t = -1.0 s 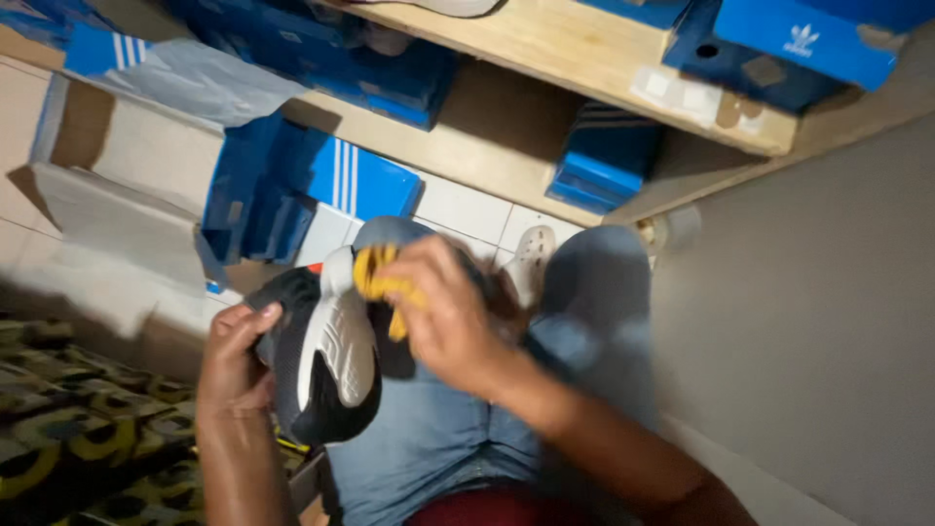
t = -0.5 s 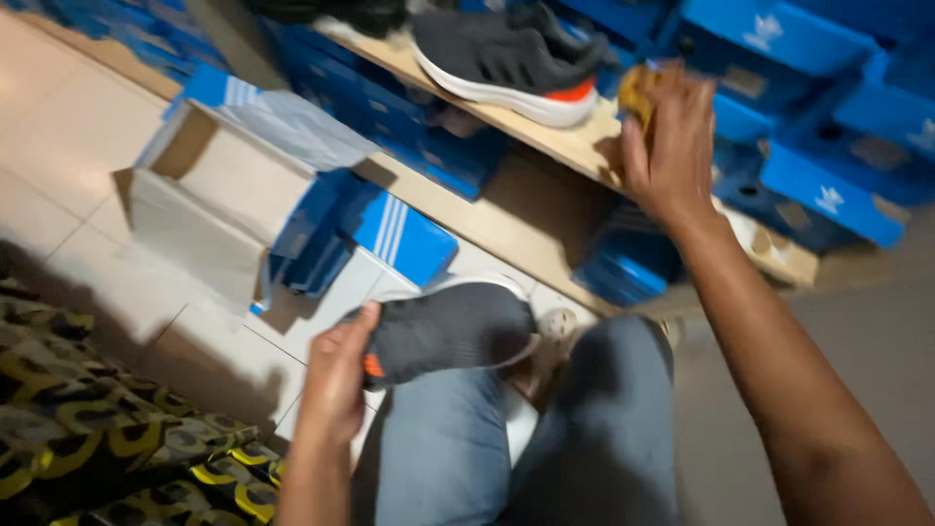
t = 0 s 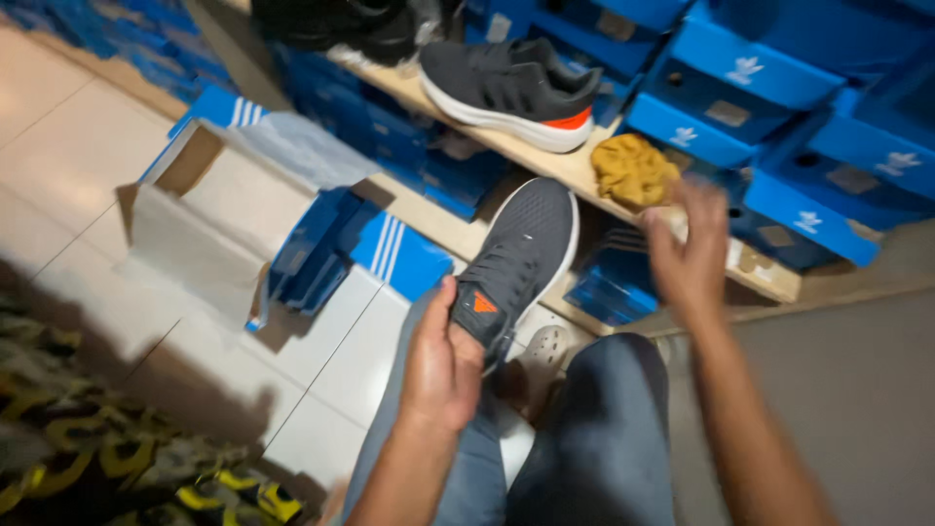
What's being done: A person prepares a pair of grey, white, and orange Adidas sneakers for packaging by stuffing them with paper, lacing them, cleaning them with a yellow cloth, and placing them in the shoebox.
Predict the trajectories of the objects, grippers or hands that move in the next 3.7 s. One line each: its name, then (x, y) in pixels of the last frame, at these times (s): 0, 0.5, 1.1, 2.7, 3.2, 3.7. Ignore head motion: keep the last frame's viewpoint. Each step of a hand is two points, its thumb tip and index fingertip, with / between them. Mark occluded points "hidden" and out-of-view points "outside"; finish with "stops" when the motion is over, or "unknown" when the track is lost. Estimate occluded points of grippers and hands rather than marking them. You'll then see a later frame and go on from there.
grey, white and orange sneaker: (514, 266) (726, 326) (724, 363) hidden hidden hidden
open blue shoebox with tissue paper: (238, 209) (238, 209) (238, 209) (239, 199) (257, 220) (533, 359)
left hand: (453, 288)/(491, 275) (614, 351)/(631, 335) (609, 363)/(620, 361) (307, 232)/(311, 232) (317, 258)/(322, 244) outside/(554, 508)
right hand: (650, 224)/(663, 190) (811, 376)/(699, 294) (795, 446)/(730, 320) unknown

